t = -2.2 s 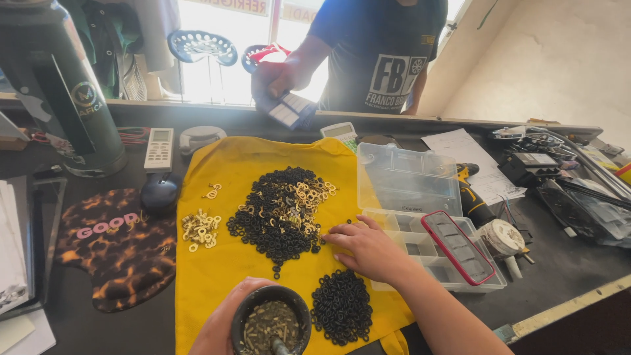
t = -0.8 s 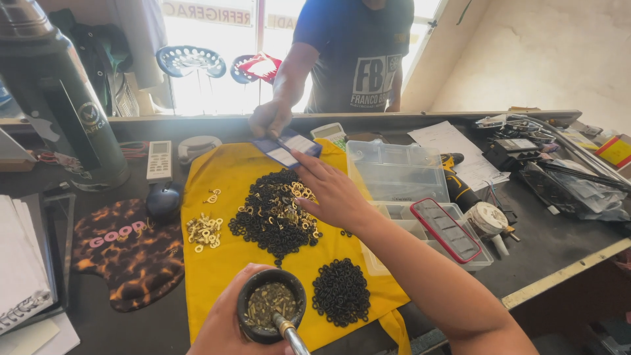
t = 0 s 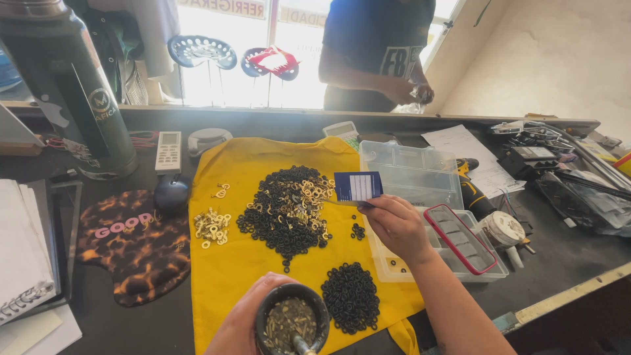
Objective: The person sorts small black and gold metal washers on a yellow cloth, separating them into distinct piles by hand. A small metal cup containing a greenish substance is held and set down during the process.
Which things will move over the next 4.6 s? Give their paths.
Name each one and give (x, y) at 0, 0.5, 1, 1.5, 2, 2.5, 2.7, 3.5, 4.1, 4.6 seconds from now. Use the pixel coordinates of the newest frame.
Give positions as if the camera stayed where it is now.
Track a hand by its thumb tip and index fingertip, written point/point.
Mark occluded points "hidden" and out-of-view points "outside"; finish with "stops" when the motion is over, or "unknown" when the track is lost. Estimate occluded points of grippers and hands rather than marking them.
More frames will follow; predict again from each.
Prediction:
dark mate cup with metal straw: (292, 321) (297, 328) (299, 330) (303, 337) (309, 344) (306, 341) (306, 342) (251, 277) (145, 291) (147, 301)
folded blue and white card: (358, 186) (337, 195) (331, 199) (323, 206) (317, 203) (317, 202) (316, 203) (334, 224) (342, 240) (352, 259)
left hand: (320, 350)/(308, 298) (315, 350)/(310, 303) outside/(311, 303) outside/(311, 306) outside/(317, 322) outside/(315, 315) outside/(314, 314) (267, 328)/(253, 267) (164, 337)/(144, 281) (173, 354)/(146, 281)
right hand: (364, 218)/(364, 210) (359, 225)/(356, 219) (355, 228)/(351, 220) (352, 231)/(348, 224) (354, 230)/(349, 223) (353, 232)/(349, 223) (354, 230)/(349, 223) (360, 228)/(355, 223) (359, 232)/(354, 222) (355, 231)/(350, 230)

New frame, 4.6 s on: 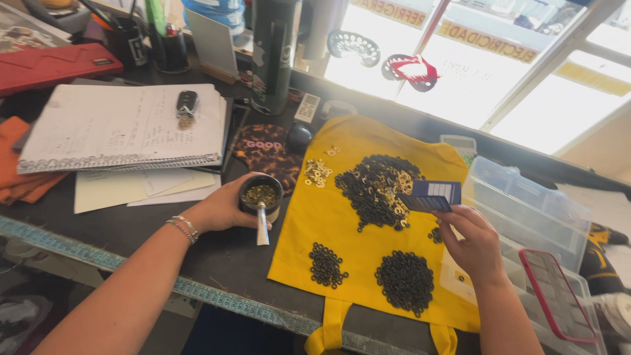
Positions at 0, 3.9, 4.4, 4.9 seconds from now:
folded blue and white card: (435, 195) (203, 185) stops
left hand: (270, 230)/(270, 179) (195, 191)/(176, 172) (194, 197)/(190, 182) (198, 174)/(190, 165)
right hand: (438, 221)/(433, 216) outside (442, 328)/(436, 317) (399, 231)/(393, 222)

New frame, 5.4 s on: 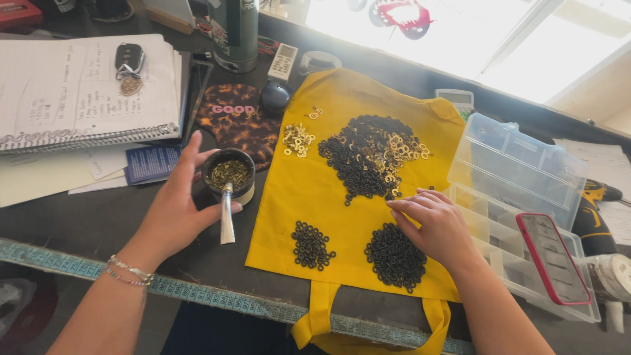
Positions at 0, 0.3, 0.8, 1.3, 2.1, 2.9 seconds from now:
dark mate cup with metal straw: (229, 176) (231, 183) (329, 274) (399, 341) (399, 349) (253, 214)
smartphone in red case: (553, 258) (553, 258) (553, 258) (550, 252) (546, 252) (544, 248)
left hand: (235, 208)/(198, 134) (249, 209)/(220, 157) (349, 328)/(330, 235) outside/(392, 288) outside/(393, 297) (271, 250)/(239, 189)
right hand: (394, 214)/(388, 208) (392, 216)/(388, 210) (490, 211)/(521, 173) (522, 235)/(572, 218) (521, 234)/(559, 226) (520, 217)/(549, 197)

